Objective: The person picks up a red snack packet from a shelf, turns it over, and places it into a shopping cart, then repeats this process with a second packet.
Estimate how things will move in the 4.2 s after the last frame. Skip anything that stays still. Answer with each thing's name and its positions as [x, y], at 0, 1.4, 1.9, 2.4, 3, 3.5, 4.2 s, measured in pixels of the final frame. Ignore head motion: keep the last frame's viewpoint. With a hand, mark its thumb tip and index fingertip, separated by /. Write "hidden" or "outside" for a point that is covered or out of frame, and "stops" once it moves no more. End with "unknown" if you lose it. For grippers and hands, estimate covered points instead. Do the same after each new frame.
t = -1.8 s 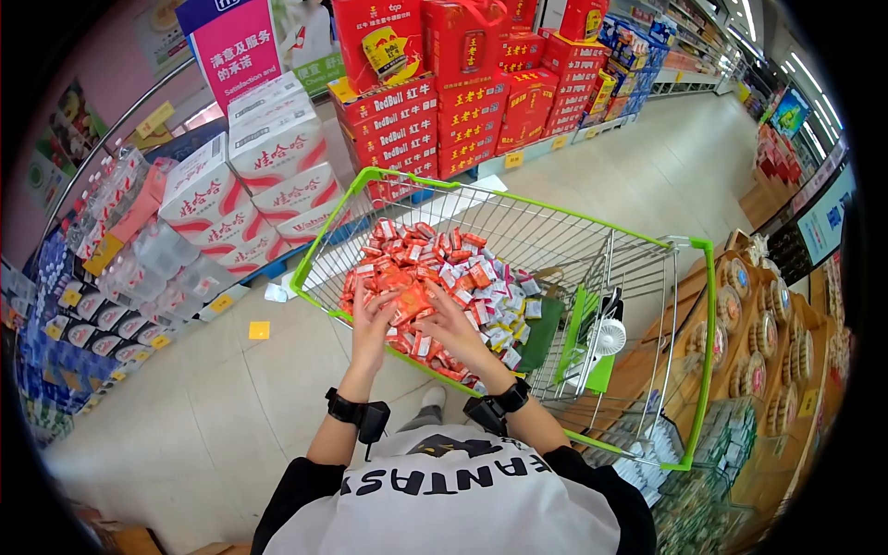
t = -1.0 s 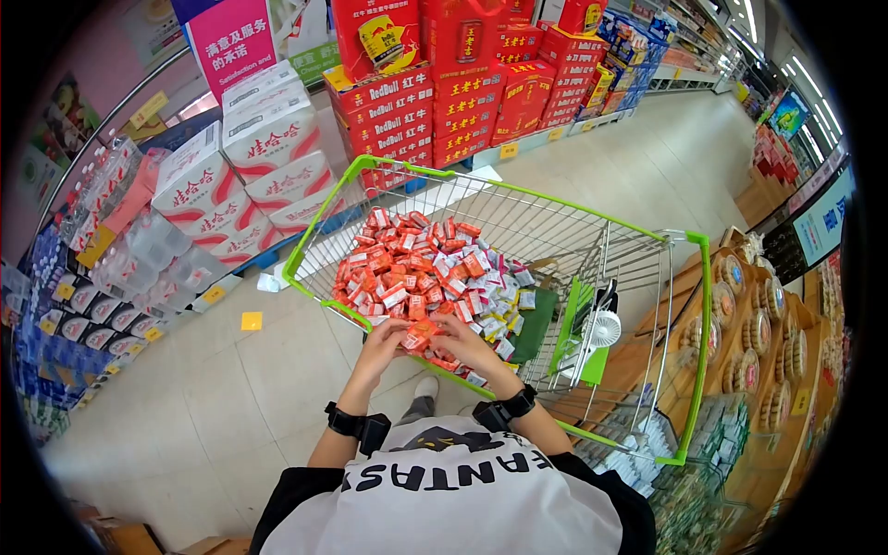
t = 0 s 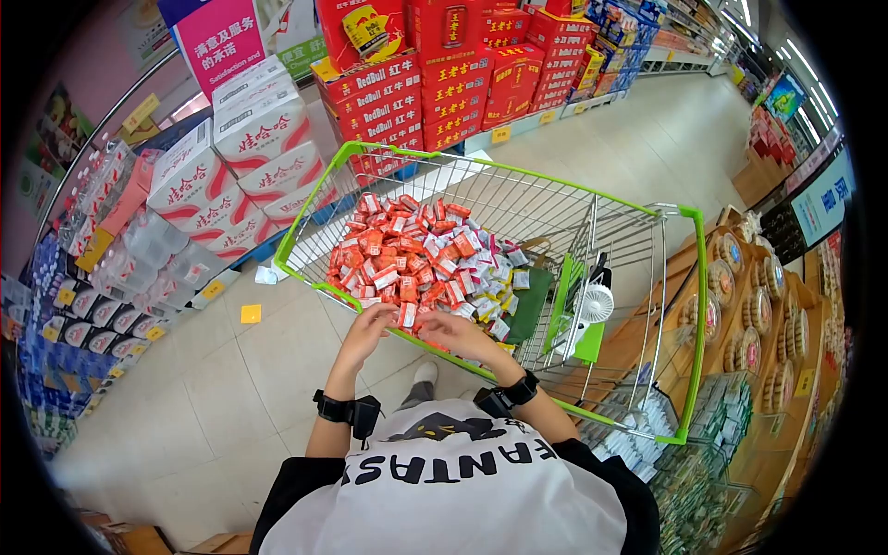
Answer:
red snack packet: hidden hidden hidden [497, 338] [484, 294] [424, 237] hidden
left hand: [387, 314]/[397, 307] [498, 315]/[489, 320] [498, 348]/[493, 353] [495, 349]/[494, 348] [485, 299]/[470, 306] [428, 229]/[424, 231] [471, 329]/[477, 319]
right hand: [426, 333]/[420, 320] [516, 362]/[520, 358] [516, 363]/[521, 361] [517, 366]/[520, 362] [508, 372]/[511, 369] [507, 368]/[510, 365] [515, 361]/[521, 356]

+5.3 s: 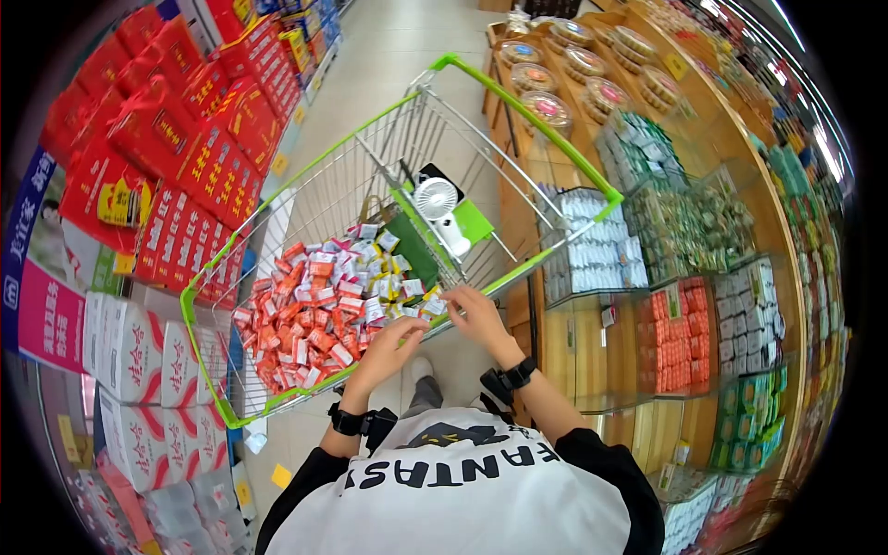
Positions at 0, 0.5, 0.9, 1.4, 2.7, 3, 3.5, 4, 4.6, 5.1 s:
left hand: [420, 333]/[426, 325] [535, 360]/[541, 357] [600, 394]/[604, 391] [633, 398]/[635, 397] [727, 362]/[726, 365] [731, 362]/[729, 365] [709, 353]/[712, 355] [698, 365]/[706, 361] stops
right hand: [452, 303]/[449, 295] [565, 349]/[563, 340] [622, 385]/[621, 378] [651, 393]/[651, 386] [720, 398]/[724, 392] [748, 389]/[753, 384] [719, 362]/[720, 362] [716, 365]/[717, 365] [709, 370]/[710, 369] [710, 370]/[710, 371]

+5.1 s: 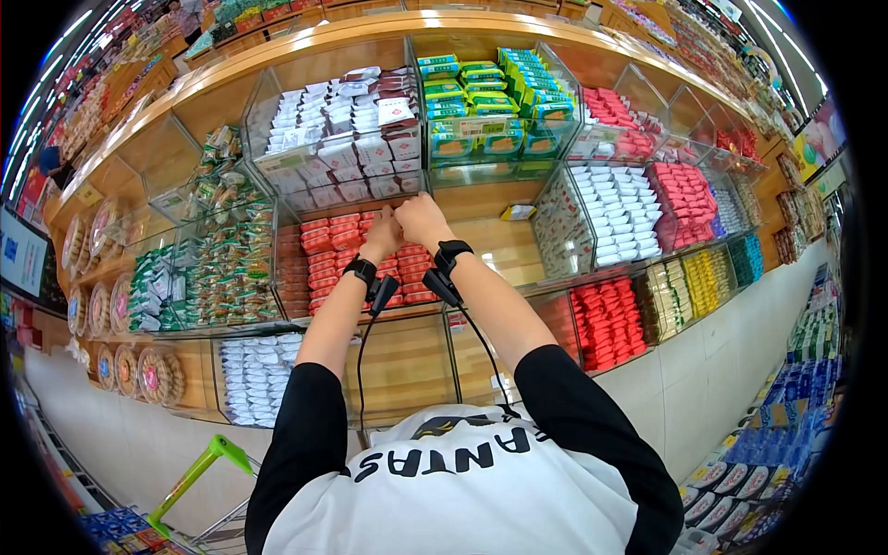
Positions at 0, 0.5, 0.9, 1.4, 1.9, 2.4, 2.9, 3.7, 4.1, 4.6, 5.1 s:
red snack packet: hidden hidden hidden hidden hidden hidden hidden [387, 214] [382, 227] [397, 349] [391, 384]
left hand: [405, 232]/[401, 213] [406, 234]/[401, 214] [404, 231]/[401, 215] [407, 235]/[401, 215] [406, 234]/[404, 216] [405, 233]/[404, 215] [405, 233]/[402, 214] [397, 217]/[392, 209] [392, 227]/[378, 226] [390, 348]/[382, 337] [378, 386]/[375, 373]
right hand: [410, 224]/[412, 222] [410, 224]/[410, 222] [409, 224]/[411, 222] [409, 224]/[410, 221] [408, 224]/[401, 209] [408, 224]/[403, 210] [408, 227]/[404, 212] [401, 220]/[396, 198] [387, 239]/[385, 216] [409, 364]/[385, 330] [448, 435]/[429, 428]

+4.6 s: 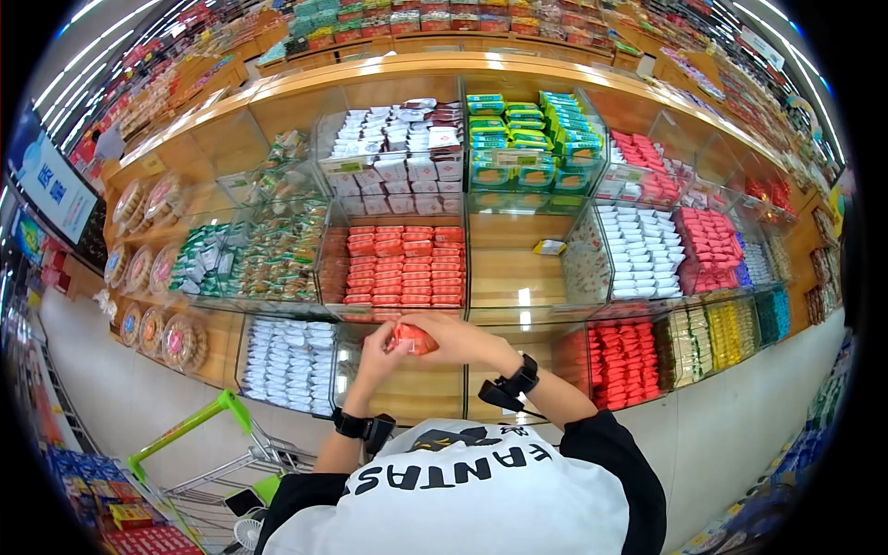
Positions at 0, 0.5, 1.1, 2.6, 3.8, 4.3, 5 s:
red snack packet: [413, 339] [402, 370] [385, 410] [367, 476] [320, 520] [322, 545] outside
left hand: [408, 339]/[403, 329] [389, 368]/[390, 357] [369, 412]/[372, 400] [353, 483]/[350, 472] [306, 529]/[303, 515] outside/[303, 540] outside
right hand: [422, 351]/[406, 316] [440, 411]/[424, 402] [550, 552]/[539, 540] outside outside outside outside

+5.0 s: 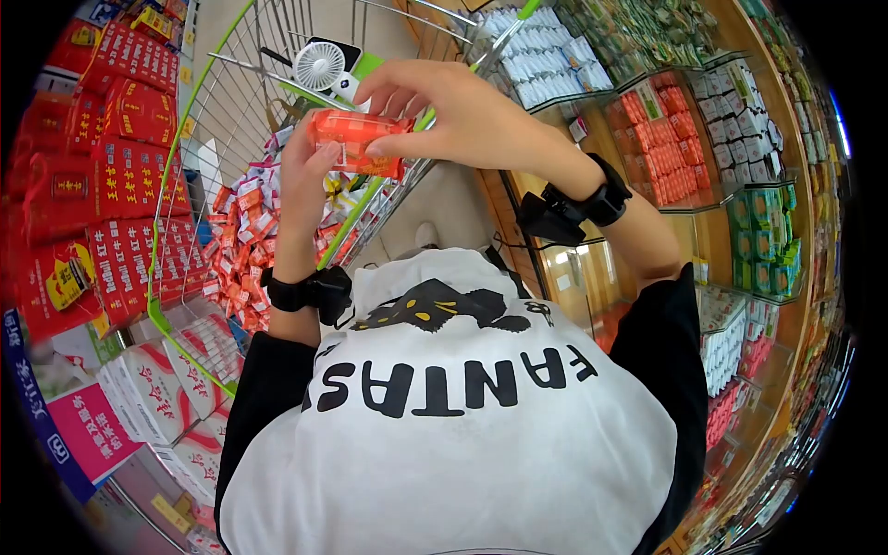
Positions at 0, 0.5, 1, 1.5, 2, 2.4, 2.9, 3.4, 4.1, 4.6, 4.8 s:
red snack packet: [361, 143] [258, 221] [245, 259] [248, 266] [241, 280] [195, 287] [254, 272] [191, 289] hidden hidden hidden
left hand: [333, 137]/[341, 110] [242, 229]/[238, 207] [244, 270]/[235, 262] [241, 277]/[237, 275] [242, 294]/[237, 296] [192, 308]/[187, 310] [257, 288]/[252, 287] [193, 323]/[189, 319] [229, 300]/[230, 290] [250, 244]/[254, 234] [257, 210]/[262, 203]
right hand: [382, 141]/[371, 99] [267, 236]/[251, 200] [253, 261]/[242, 236] [243, 267]/[243, 243] [235, 273]/[248, 264] [195, 279]/[194, 269] [244, 260]/[246, 255] [187, 264]/[182, 261] [220, 291]/[218, 291] [277, 272]/[267, 274] [303, 249]/[287, 252]

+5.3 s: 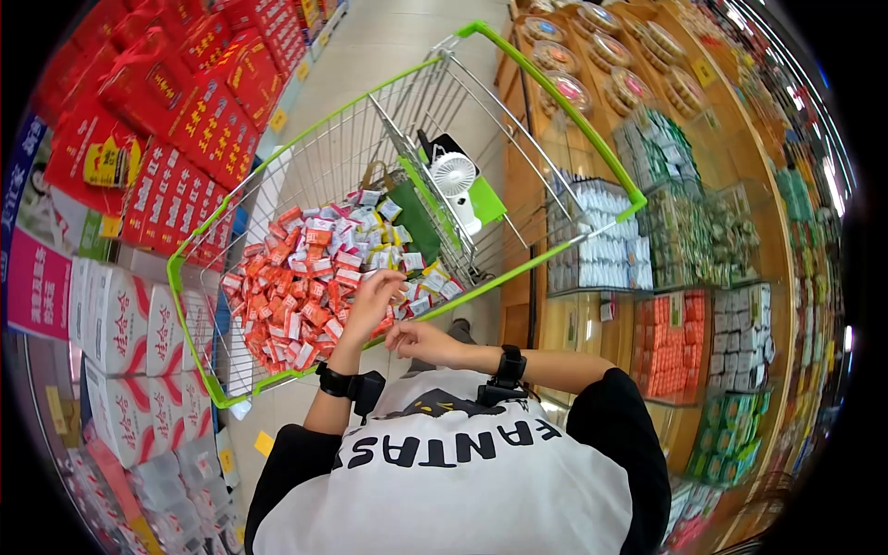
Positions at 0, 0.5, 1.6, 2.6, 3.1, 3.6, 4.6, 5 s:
left hand: [395, 280]/[403, 278] [411, 296]/[420, 278] [564, 371]/[583, 355] [655, 355]/[666, 356] [675, 350]/[685, 354] [710, 355]/[717, 363] [704, 356]/[699, 355] [691, 364]/[688, 360]
right hand: [399, 349]/[387, 342] [407, 360]/[395, 352] [517, 410]/[511, 400] [624, 380]/[622, 367] [656, 373]/[660, 361] [696, 396]/[701, 388] [703, 382]/[703, 376] [698, 378]/[696, 373]

